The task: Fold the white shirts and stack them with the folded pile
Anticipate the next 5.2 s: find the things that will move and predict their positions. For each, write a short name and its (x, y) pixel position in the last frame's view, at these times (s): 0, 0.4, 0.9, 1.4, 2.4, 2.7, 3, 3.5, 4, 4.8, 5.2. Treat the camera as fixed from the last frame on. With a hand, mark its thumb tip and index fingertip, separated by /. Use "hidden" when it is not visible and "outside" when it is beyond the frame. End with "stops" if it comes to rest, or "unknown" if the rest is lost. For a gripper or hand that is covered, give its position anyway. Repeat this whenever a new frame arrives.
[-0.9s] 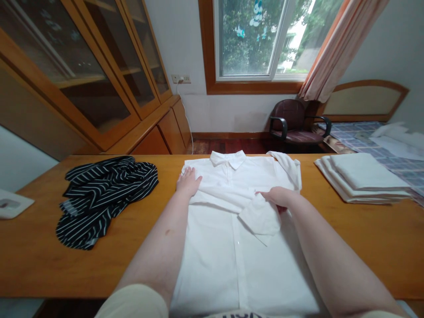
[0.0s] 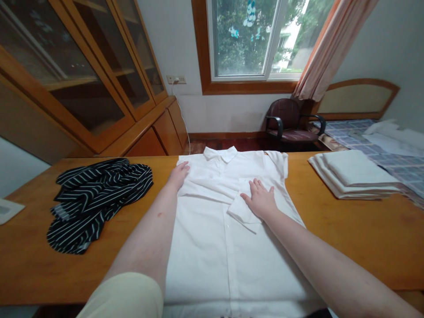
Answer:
left hand: (188, 166)/(189, 162) (204, 204)/(206, 189) (195, 198)/(203, 196) (172, 196)/(179, 195) (166, 194)/(166, 195) (165, 194)/(166, 194) (164, 193)/(166, 192) (217, 218)/(222, 212) (213, 220)/(215, 221) (189, 192)/(176, 182) (180, 186)/(163, 179)
right hand: (243, 193)/(250, 181) (243, 193)/(250, 182) (246, 195)/(250, 183) (253, 189)/(252, 192) (245, 208)/(238, 194) (254, 191)/(261, 204) (255, 197)/(266, 204) (263, 206)/(271, 206) (263, 202)/(268, 206) (254, 200)/(262, 206) (251, 197)/(259, 201)

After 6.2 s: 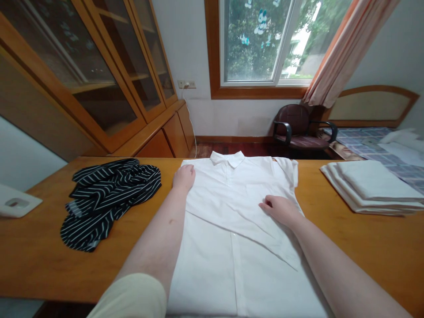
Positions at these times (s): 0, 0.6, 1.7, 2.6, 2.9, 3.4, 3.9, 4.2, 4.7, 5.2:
left hand: (193, 170)/(193, 166) (186, 163)/(181, 161) (169, 202)/(167, 200) (173, 196)/(173, 194) (169, 197)/(169, 195) (168, 193)/(169, 196) (168, 193)/(169, 194) (170, 194)/(169, 196) (168, 194)/(168, 193) (188, 195)/(187, 188)
right hand: (262, 203)/(268, 209) (262, 204)/(268, 210) (268, 212)/(275, 212) (270, 195)/(276, 203) (272, 197)/(275, 204) (271, 196)/(276, 203) (270, 198)/(275, 205) (268, 195)/(273, 202) (268, 196)/(273, 203) (266, 201)/(272, 207)

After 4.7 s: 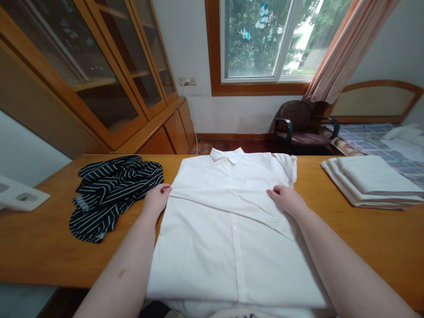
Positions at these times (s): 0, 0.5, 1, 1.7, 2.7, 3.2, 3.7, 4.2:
left hand: (171, 189)/(170, 188) (190, 190)/(189, 183) (198, 185)/(196, 174) (173, 187)/(171, 191) (178, 182)/(176, 185) (177, 180)/(177, 181) (176, 179)/(177, 179) unknown
right hand: (268, 191)/(273, 198) (266, 195)/(273, 201) (266, 215)/(273, 211) (264, 202)/(272, 209) (267, 209)/(269, 202) (257, 229)/(253, 230) (252, 219)/(252, 222) (250, 219)/(254, 221)

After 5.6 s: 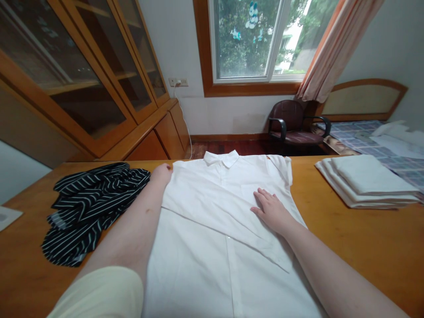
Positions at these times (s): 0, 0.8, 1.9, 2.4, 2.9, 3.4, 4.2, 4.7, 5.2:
left hand: (174, 169)/(172, 167) (187, 172)/(178, 168) (174, 169)/(168, 168) (171, 168)/(169, 166) (189, 193)/(184, 181) (184, 189)/(174, 178) unknown

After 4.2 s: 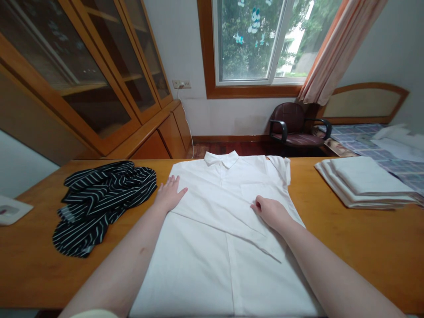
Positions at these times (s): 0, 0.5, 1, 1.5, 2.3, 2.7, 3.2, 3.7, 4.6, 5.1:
right hand: (254, 204)/(258, 207) (249, 211)/(246, 198) (246, 221)/(242, 199) unknown

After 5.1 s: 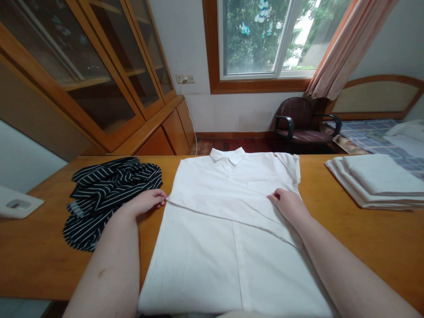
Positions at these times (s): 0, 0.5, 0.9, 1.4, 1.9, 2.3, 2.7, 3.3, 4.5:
left hand: (168, 201)/(168, 201) (170, 198)/(168, 201) (173, 191)/(174, 192) (171, 188)/(172, 191) (170, 183)/(171, 184) (175, 185)/(170, 185) (172, 184)/(173, 183) (192, 193)/(189, 179) (196, 169)/(184, 161)
right hand: (269, 195)/(274, 200) (271, 194)/(274, 200) (267, 196)/(272, 204) (268, 197)/(273, 205) (269, 197)/(273, 204) (268, 196)/(273, 204) (267, 198)/(273, 205) (267, 198)/(272, 205) (263, 202)/(264, 195)

